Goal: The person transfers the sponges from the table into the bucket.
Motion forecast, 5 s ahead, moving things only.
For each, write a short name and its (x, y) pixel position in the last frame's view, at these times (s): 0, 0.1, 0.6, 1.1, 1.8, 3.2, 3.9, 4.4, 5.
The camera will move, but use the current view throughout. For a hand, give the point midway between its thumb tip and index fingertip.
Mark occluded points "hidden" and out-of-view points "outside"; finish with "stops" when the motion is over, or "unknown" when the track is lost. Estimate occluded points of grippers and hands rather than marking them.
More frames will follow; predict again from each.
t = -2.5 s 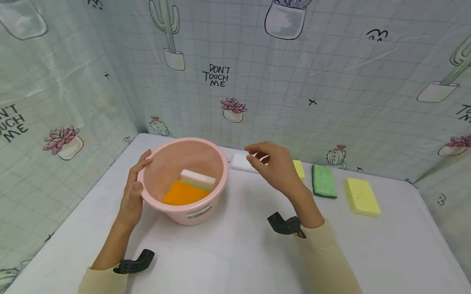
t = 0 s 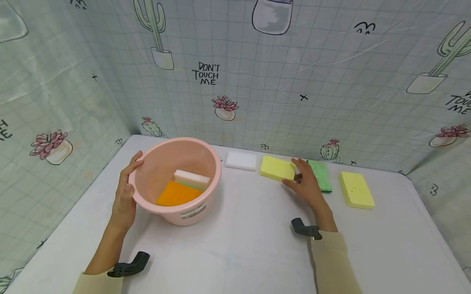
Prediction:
yellow sponge: (277, 168) (277, 168) (276, 170) (278, 171) (278, 171) (279, 165) (272, 157) (254, 154) (225, 152)
right hand: (287, 170) (287, 171) (286, 174) (288, 175) (288, 177) (287, 169) (281, 161) (265, 156) (239, 155)

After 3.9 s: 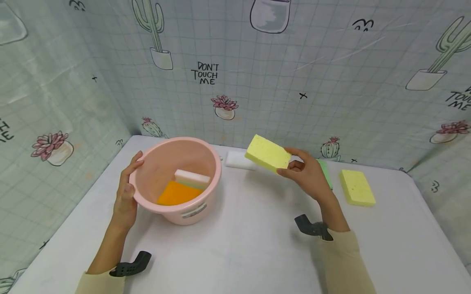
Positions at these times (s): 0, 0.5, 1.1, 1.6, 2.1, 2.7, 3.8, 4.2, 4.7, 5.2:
yellow sponge: (268, 154) (251, 150) (224, 149) (198, 152) (177, 159) (172, 167) (171, 174) (166, 176) (166, 178) (178, 193)
right hand: (281, 160) (264, 155) (238, 154) (212, 159) (192, 165) (186, 168) (180, 174) (172, 173) (173, 168) (179, 166)

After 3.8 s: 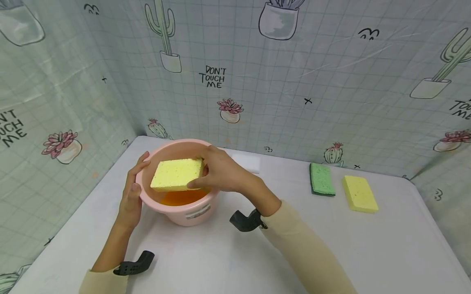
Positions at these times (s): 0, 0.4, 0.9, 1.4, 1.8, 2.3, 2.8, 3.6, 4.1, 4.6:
yellow sponge: (177, 175) (172, 176) (172, 179) (184, 193) stops
right hand: (187, 175) (179, 173) (180, 168) (186, 167) (197, 167) (212, 169) (231, 167) (250, 171) (269, 170) (287, 173)

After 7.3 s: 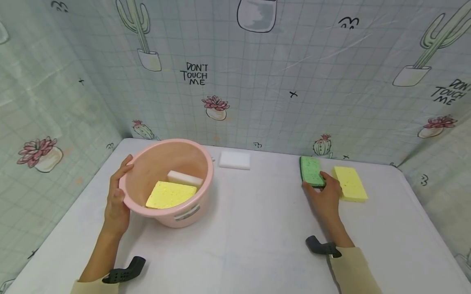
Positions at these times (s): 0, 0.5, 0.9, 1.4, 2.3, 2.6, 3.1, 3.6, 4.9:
green scouring sponge: (312, 171) (312, 172) (311, 171) (300, 165) (279, 154) (269, 149) (254, 146) (238, 148) (177, 166)
right hand: (313, 179) (313, 179) (315, 178) (308, 173) (286, 164) (277, 158) (264, 155) (248, 157) (189, 172)

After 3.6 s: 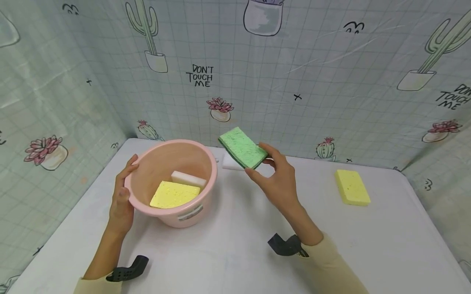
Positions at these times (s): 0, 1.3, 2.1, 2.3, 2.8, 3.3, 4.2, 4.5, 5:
green scouring sponge: (243, 149) (183, 165) (175, 171) (171, 172) (162, 183) (160, 181) (158, 182) (158, 183) (175, 190)
right hand: (252, 158) (194, 172) (186, 176) (184, 176) (173, 183) (169, 183) (170, 177) (170, 177) (176, 176)

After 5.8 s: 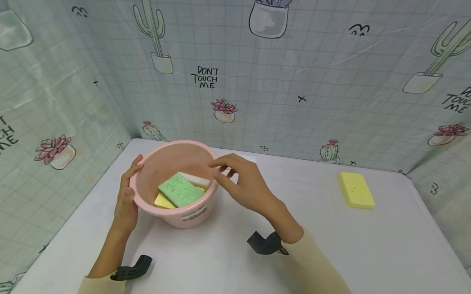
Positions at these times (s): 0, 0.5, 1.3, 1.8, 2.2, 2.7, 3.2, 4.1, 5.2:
right hand: (210, 171) (251, 168) (310, 167) (328, 170) (349, 170) (374, 177) (384, 185) (363, 193) (360, 194)

